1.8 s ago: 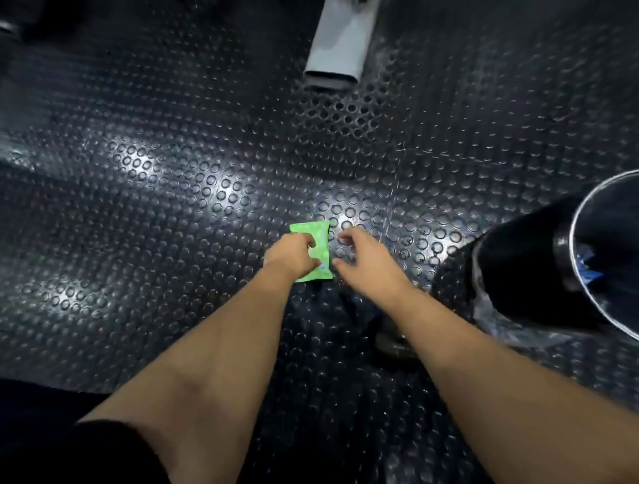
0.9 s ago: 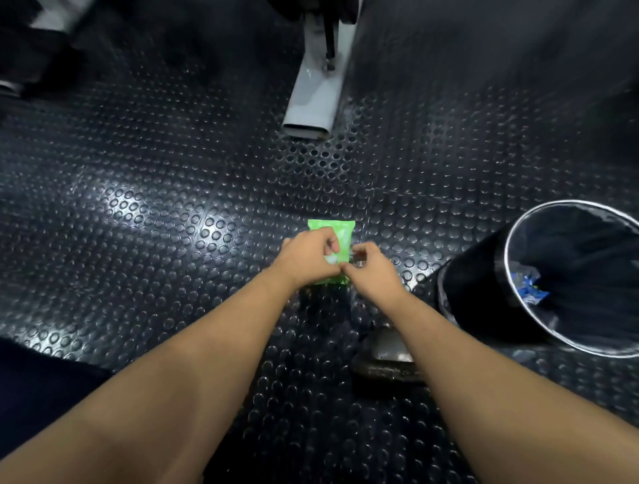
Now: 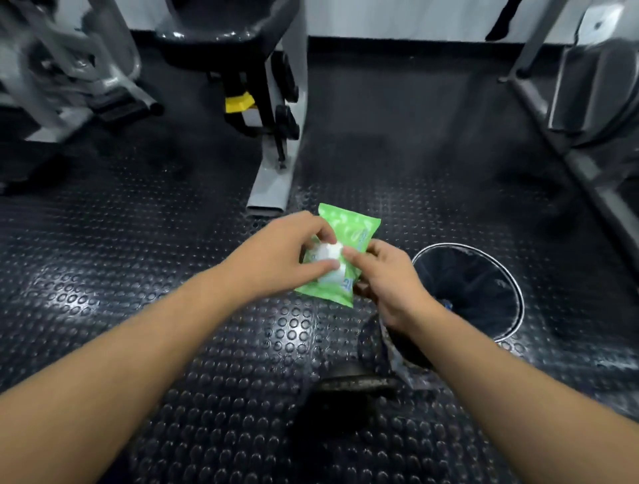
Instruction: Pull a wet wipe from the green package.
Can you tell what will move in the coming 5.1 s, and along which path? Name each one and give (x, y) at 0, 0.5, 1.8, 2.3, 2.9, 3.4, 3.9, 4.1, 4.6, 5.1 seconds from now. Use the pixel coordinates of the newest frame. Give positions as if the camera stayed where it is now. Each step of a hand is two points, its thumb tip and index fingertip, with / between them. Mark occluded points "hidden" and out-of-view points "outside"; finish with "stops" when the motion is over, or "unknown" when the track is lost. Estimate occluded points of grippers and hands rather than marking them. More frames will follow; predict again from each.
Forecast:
green wet wipe package: (339, 254) (362, 294) (371, 266) (444, 292) (362, 404) (316, 396) (366, 425) (370, 435) outside outside
white wet wipe: hidden hidden hidden hidden hidden hidden hidden hidden (344, 460) outside
left hand: (339, 264)/(336, 243) (367, 293)/(365, 286) (357, 276)/(360, 269) (475, 301)/(447, 217) (366, 397)/(352, 345) (322, 373)/(290, 306) (374, 404)/(364, 337) (382, 400)/(375, 346) (346, 463)/(370, 430) outside
right hand: (343, 249)/(341, 248) (374, 287)/(370, 279) (388, 266)/(384, 247) (468, 286)/(464, 246) (377, 399)/(422, 295) (349, 376)/(332, 356) (363, 412)/(369, 395) (376, 403)/(387, 398) (364, 470)/(369, 464) (389, 474)/outside

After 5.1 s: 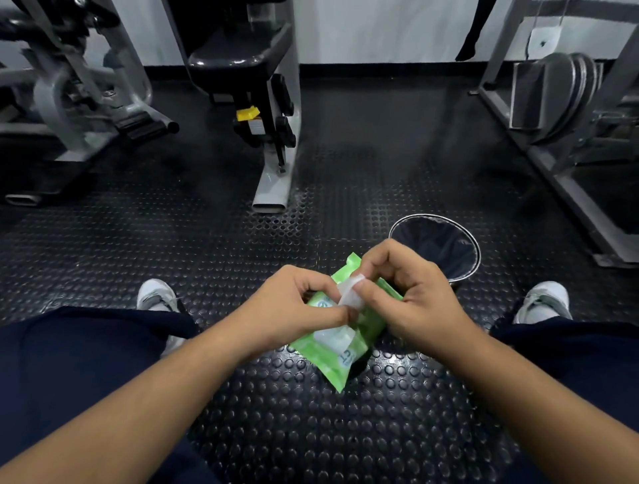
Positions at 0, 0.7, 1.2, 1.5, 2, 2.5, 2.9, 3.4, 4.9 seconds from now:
green wet wipe package: (341, 331) (349, 356) (354, 388) (354, 372) (364, 373) (368, 385) (374, 379) (380, 363) (370, 308)
white wet wipe: (350, 292) (354, 305) (371, 339) (356, 314) (360, 315) (371, 309) (364, 314) (356, 308) (359, 167)
left hand: (359, 311)/(354, 309) (372, 323)/(376, 323) (366, 374)/(364, 365) (365, 346)/(371, 337) (363, 354)/(370, 343) (377, 367)/(375, 351) (374, 339)/(363, 337) (366, 330)/(374, 309) (358, 305)/(363, 299)
right hand: (358, 285)/(364, 282) (351, 289)/(361, 283) (363, 273)/(357, 250) (361, 312)/(364, 312) (352, 293)/(368, 290) (359, 255)/(370, 266) (335, 276)/(349, 280) (304, 289)/(324, 276) (356, 116)/(361, 125)

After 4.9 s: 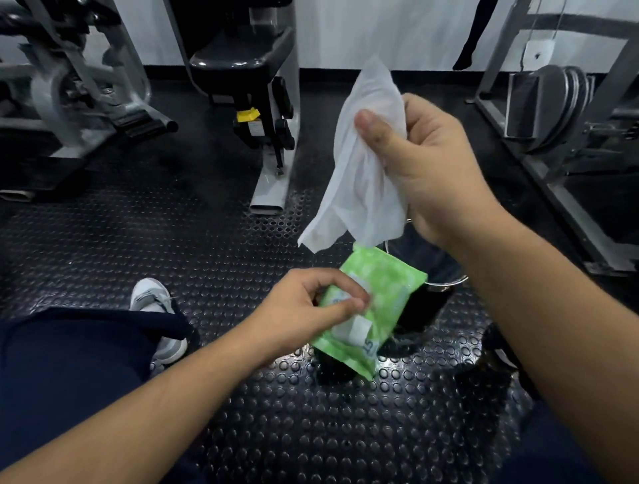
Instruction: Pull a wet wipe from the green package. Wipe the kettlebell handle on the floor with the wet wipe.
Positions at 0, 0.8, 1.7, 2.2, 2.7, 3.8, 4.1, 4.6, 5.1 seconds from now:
green wet wipe package: (368, 309) (256, 289) (256, 296) stops
white wet wipe: (361, 170) (352, 276) (348, 280) (417, 295) (404, 335) (377, 336) (379, 337) (377, 338) (377, 343)
left hand: (357, 306)/(362, 300) (252, 288)/(246, 286) (293, 247)/(295, 247) (350, 333)/(358, 322) (349, 337)/(354, 323) (359, 324)/(356, 316) (358, 323)/(356, 316) (356, 324)/(359, 312) (351, 334)/(361, 310)
right hand: (360, 120)/(364, 129) (355, 247)/(350, 255) (357, 259)/(349, 264) (407, 269)/(409, 279) (398, 320)/(396, 323) (375, 301)/(366, 320) (379, 296)/(366, 317) (372, 297)/(361, 319) (373, 299)/(368, 330)

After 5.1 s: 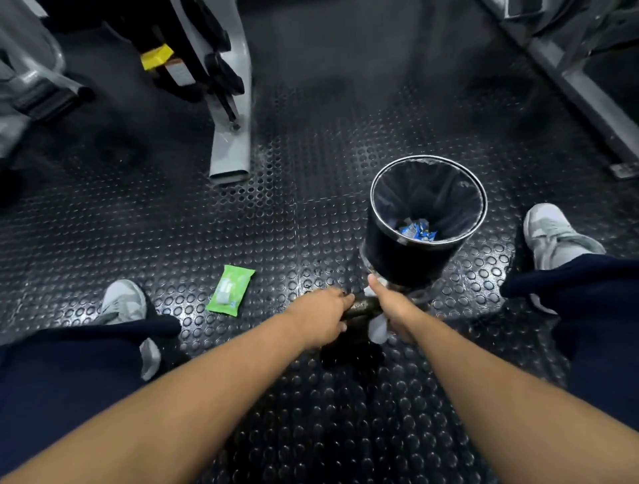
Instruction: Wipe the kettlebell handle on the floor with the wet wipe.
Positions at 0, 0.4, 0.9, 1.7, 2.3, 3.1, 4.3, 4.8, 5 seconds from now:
white wet wipe: (377, 319) (386, 312) (380, 305) (385, 310) (374, 317) (379, 315) (376, 324) (368, 297) (371, 303)
left hand: (344, 322)/(353, 288) (341, 321)/(348, 304) (343, 320)/(351, 295) (347, 318)/(351, 298) (345, 316)/(352, 287) stops
right hand: (364, 274)/(366, 301) (354, 265)/(373, 278) (361, 261)/(364, 288) (339, 266)/(363, 284) (376, 270)/(357, 300) (362, 266)/(359, 296) (374, 283)/(360, 302) (351, 263)/(361, 288) (368, 275)/(359, 298)

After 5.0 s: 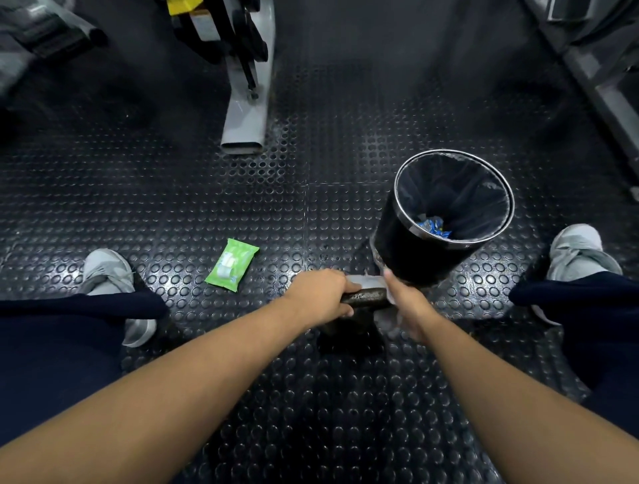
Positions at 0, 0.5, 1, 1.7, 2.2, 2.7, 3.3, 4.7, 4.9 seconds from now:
white wet wipe: (380, 294) (390, 309) (382, 321) (382, 319) (379, 305) (384, 306) (376, 317) (380, 310) (367, 281)
right hand: (382, 266)/(368, 288) (366, 261)/(372, 294) (393, 264)/(365, 288) (388, 266)/(371, 290) (359, 261)/(370, 288) (365, 252)/(381, 277) (384, 259)/(365, 281) (380, 267)/(365, 290) (380, 260)/(373, 288)

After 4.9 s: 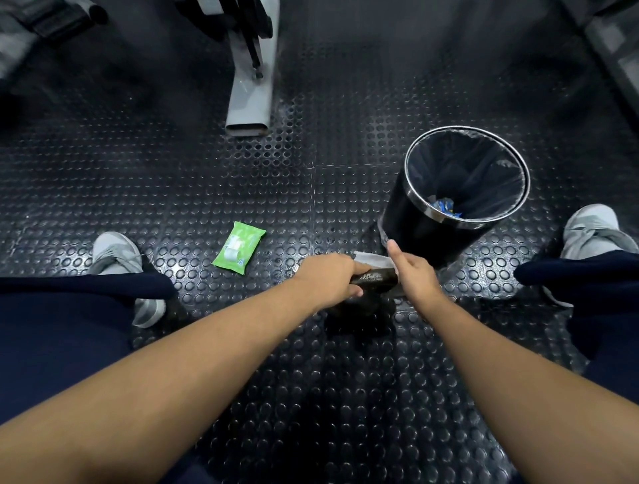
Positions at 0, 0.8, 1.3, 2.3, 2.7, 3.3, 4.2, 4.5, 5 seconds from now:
white wet wipe: (375, 261) (373, 259) (387, 273) (369, 255) (383, 265) (385, 267) (372, 253) (385, 270) (369, 257)
right hand: (389, 240)/(381, 269) (374, 230)/(386, 266) (388, 242)/(382, 266) (376, 233)/(379, 273) (382, 237)/(381, 266) (388, 238)/(377, 265) (380, 226)/(384, 266) (391, 241)/(385, 271) (374, 247)/(385, 281)

